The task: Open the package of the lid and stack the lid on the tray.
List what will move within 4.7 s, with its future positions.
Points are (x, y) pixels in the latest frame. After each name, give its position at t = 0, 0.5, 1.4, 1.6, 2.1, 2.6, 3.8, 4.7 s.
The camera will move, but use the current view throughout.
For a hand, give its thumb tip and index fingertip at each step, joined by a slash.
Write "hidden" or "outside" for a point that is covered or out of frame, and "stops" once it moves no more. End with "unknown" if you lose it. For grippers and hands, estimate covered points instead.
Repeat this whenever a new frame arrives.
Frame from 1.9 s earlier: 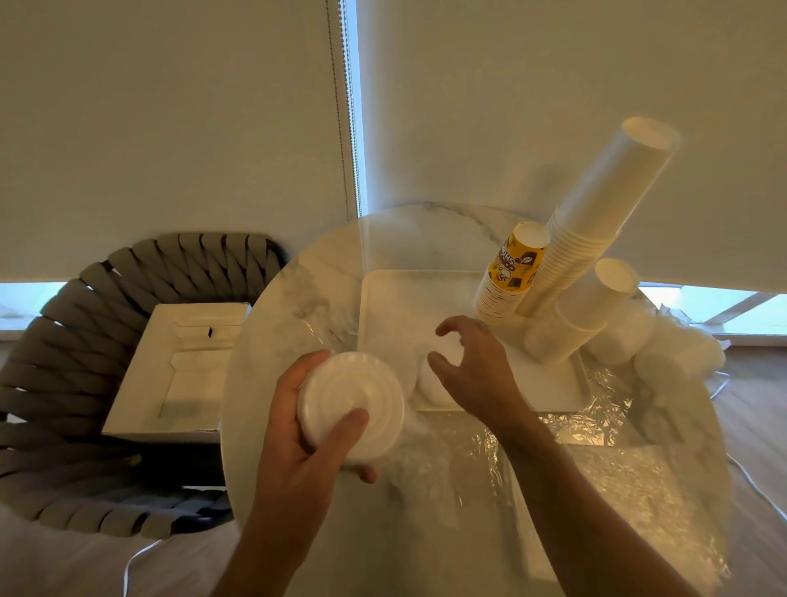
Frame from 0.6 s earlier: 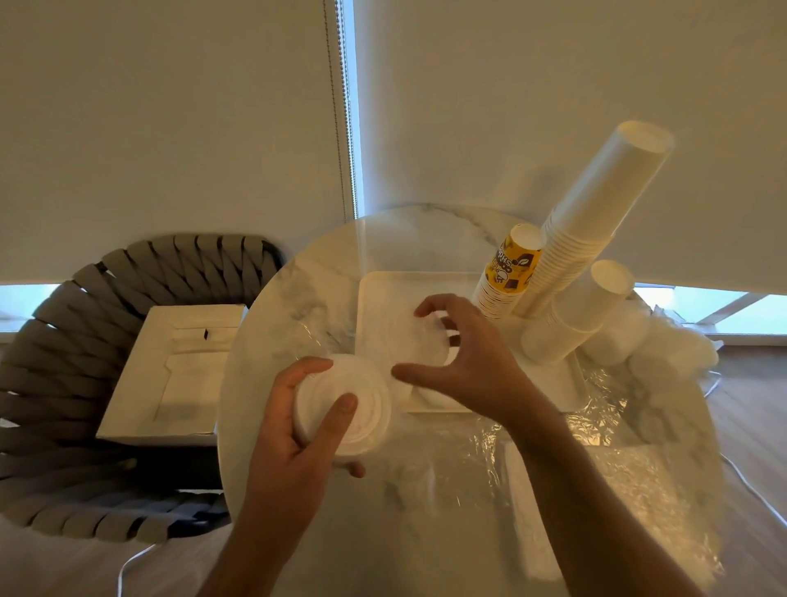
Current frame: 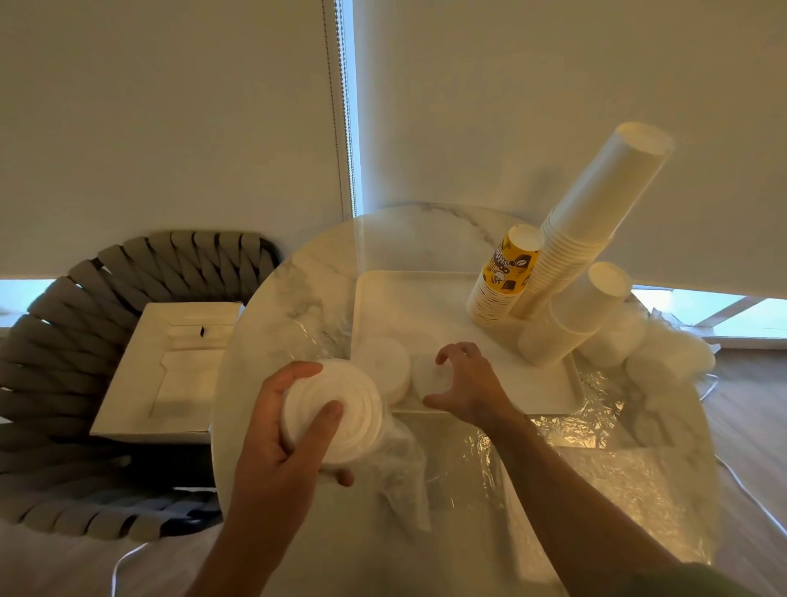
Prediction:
stack of white plastic lids: (332, 412) (336, 411) (355, 419) (360, 420) (367, 417) (381, 431) (419, 441) (404, 437)
clear plastic lid bag: (393, 462) (397, 462) (409, 479) (412, 481) (426, 484) (438, 500) (468, 505) (456, 500)
translucent plastic cup lid: hidden hidden hidden hidden hidden hidden (424, 429) (429, 354)
left hand: (337, 409)/(323, 373) (341, 410)/(327, 371) (372, 425)/(348, 372) (368, 421)/(342, 370) (374, 417)/(344, 361) (387, 432)/(371, 372) (433, 434)/(427, 390) (411, 423)/(393, 375)
right hand: (423, 404)/(438, 362) (419, 406)/(439, 369) (368, 390)/(367, 365) (388, 374)/(384, 365) (415, 359)/(407, 365) (428, 358)/(406, 354) (433, 402)/(434, 374) (416, 398)/(434, 340)

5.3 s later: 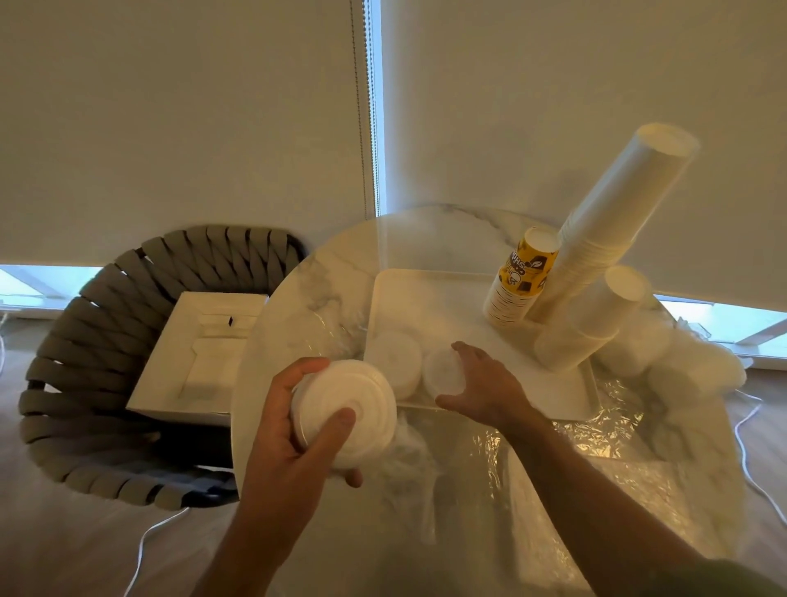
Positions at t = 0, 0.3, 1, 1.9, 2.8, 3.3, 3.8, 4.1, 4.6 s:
stack of white plastic lids: (344, 411) (337, 413) (374, 420) (366, 419) (351, 423) (352, 423) (360, 416) (369, 411) (372, 408)
clear plastic lid bag: (403, 465) (396, 467) (421, 484) (415, 483) (401, 487) (403, 490) (411, 483) (420, 481) (424, 482)
translucent plastic cup lid: hidden hidden (382, 418) (397, 384) (454, 370) (450, 374) (453, 378) (453, 378) hidden
left hand: (352, 419)/(326, 366) (348, 422)/(321, 370) (384, 417)/(369, 367) (378, 399)/(369, 375) (365, 417)/(349, 406) (373, 419)/(350, 404) (378, 415)/(355, 370) (381, 412)/(359, 357) (381, 408)/(364, 349)
right hand: (433, 400)/(455, 342) (434, 405)/(460, 344) (399, 387)/(394, 364) (361, 442)/(391, 343) (439, 388)/(456, 344) (437, 402)/(449, 356) (436, 380)/(451, 342) (422, 330)/(417, 324) (388, 366)/(381, 346)

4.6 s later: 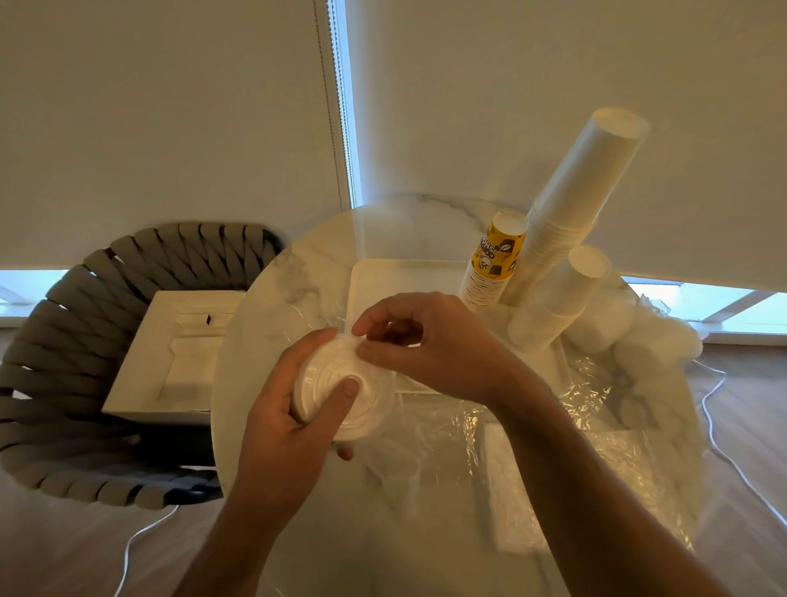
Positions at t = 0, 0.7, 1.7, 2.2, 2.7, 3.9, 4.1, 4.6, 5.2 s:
stack of white plastic lids: (344, 386) (351, 387) (324, 394) (321, 392) (333, 390) (339, 394) (342, 397) (338, 402) (337, 409)
clear plastic lid bag: (396, 453) (409, 452) (379, 448) (379, 449) (383, 449) (379, 459) (380, 460) (379, 464) (381, 470)
translucent plastic cup lid: (347, 383) (365, 375) (436, 338) (427, 356) hidden hidden hidden hidden hidden
left hand: (353, 386)/(335, 330) (360, 384)/(332, 327) (324, 386)/(304, 342) (322, 387)/(303, 344) (345, 376)/(320, 341) (355, 395)/(325, 354) (357, 398)/(330, 359) (358, 406)/(328, 362) (357, 408)/(326, 358)
right hand: (360, 347)/(354, 328) (377, 339)/(373, 325) (423, 362)/(441, 316) (417, 386)/(428, 340) (371, 340)/(362, 325) (352, 371)/(345, 344) (351, 372)/(346, 346) (354, 378)/(339, 344) (353, 378)/(349, 360)

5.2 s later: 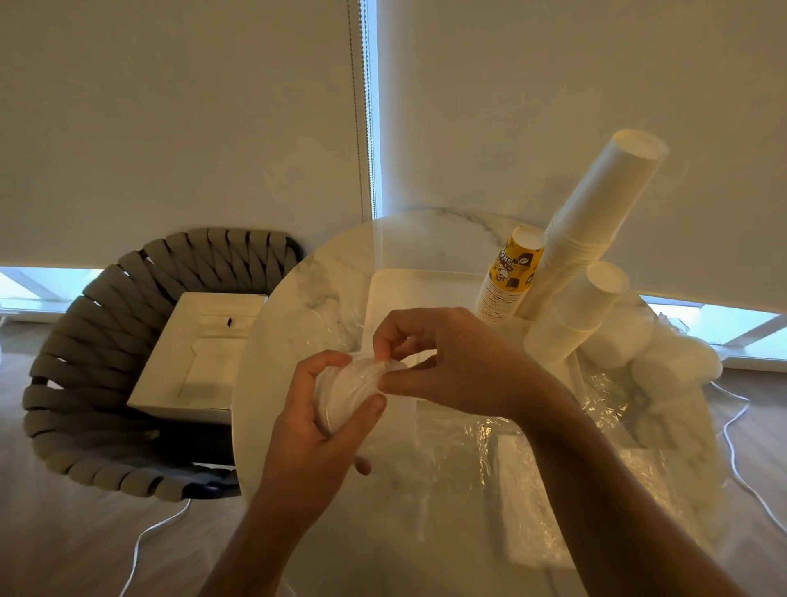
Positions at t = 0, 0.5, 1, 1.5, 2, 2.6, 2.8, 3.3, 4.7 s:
stack of white plastic lids: (360, 405) (352, 402) (348, 396) (335, 400) (332, 402) (358, 400) (362, 405) (359, 406) (360, 395)
clear plastic lid bag: (401, 465) (401, 466) (394, 459) (383, 461) (381, 463) (394, 468) (394, 468) (395, 471) (388, 464)
translucent plastic cup lid: (369, 395) (372, 357) (398, 341) (444, 363) (442, 364) hidden hidden hidden hidden
translucent plastic cup lid: hidden hidden hidden hidden hidden (363, 394) (369, 374) (373, 361) hidden
left hand: (380, 406)/(352, 357) (354, 391)/(353, 378) (358, 379)/(352, 379) (340, 378)/(340, 379) (331, 386)/(337, 386) (359, 390)/(361, 378) (349, 393)/(363, 392) (349, 381)/(362, 394) (367, 395)/(350, 367)
right hand: (376, 377)/(374, 359) (373, 369)/(378, 332) (382, 378)/(398, 317) (433, 385)/(442, 345) (432, 397)/(442, 354) (383, 363)/(369, 345) (395, 346)/(383, 333) (354, 418)/(361, 327) (383, 365)/(370, 345)

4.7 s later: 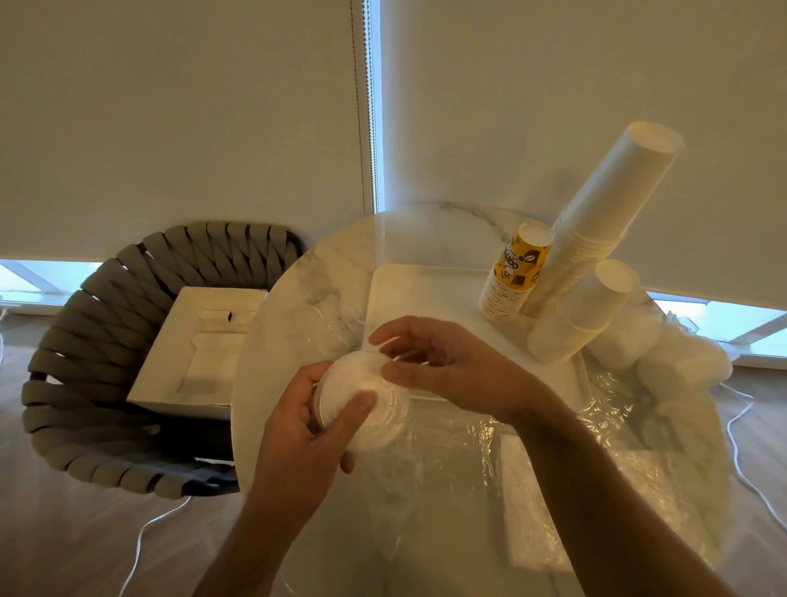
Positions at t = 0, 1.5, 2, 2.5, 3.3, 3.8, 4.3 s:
stack of white plastic lids: (362, 400) (448, 362) stops
clear plastic lid bag: (390, 471) (372, 443) (371, 439) (372, 404) (362, 366) (383, 358) (398, 362)
left hand: (369, 399)/(352, 369) (392, 458)/(375, 398) (367, 432)/(367, 403) (321, 383)/(330, 369) (279, 352)/(288, 392) (305, 345)/(328, 353) (286, 301)/(319, 317)
right hand: (385, 367)/(372, 346) (433, 386)/(450, 336) (430, 396)/(447, 343) (433, 429)/(419, 375) (446, 326)/(447, 337) (480, 301)/(486, 306) (489, 387)/(496, 307)

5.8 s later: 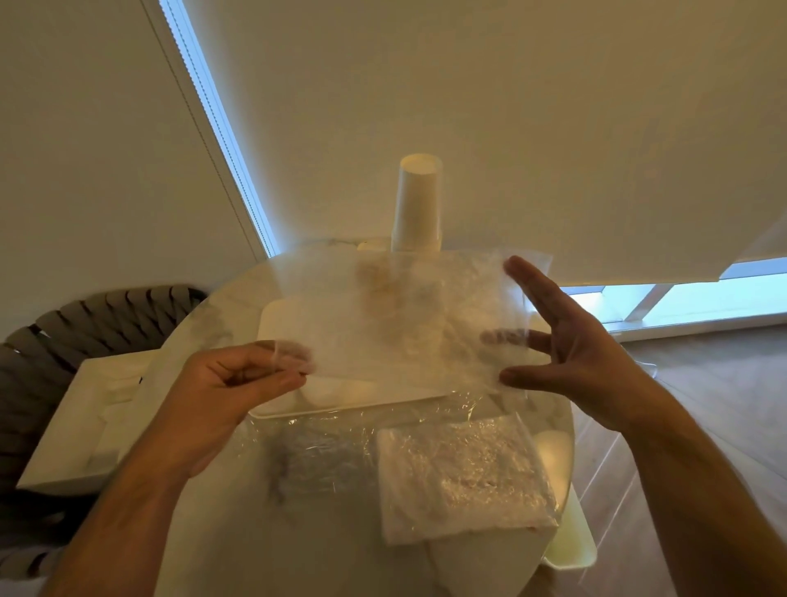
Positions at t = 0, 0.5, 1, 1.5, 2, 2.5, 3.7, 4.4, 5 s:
clear plastic lid bag: (406, 320) (422, 348) (443, 376) (439, 383) (459, 433) (457, 468) (460, 472) (469, 474) (471, 468)
left hand: (297, 391)/(300, 366) (344, 381)/(313, 283) (346, 458)/(359, 319) (338, 468)/(365, 343) (366, 509)/(379, 374) (396, 531)/(399, 411) (444, 495)/(451, 445) (396, 530)/(426, 449) (441, 494)/(441, 446)
right hand: (503, 383)/(509, 265) (538, 413)/(519, 290) (558, 436)/(534, 306) (550, 433)/(526, 307) (550, 480)/(522, 367) (492, 470)/(478, 412) (482, 496)/(470, 434) (516, 467)/(491, 407) (517, 349)/(546, 311)

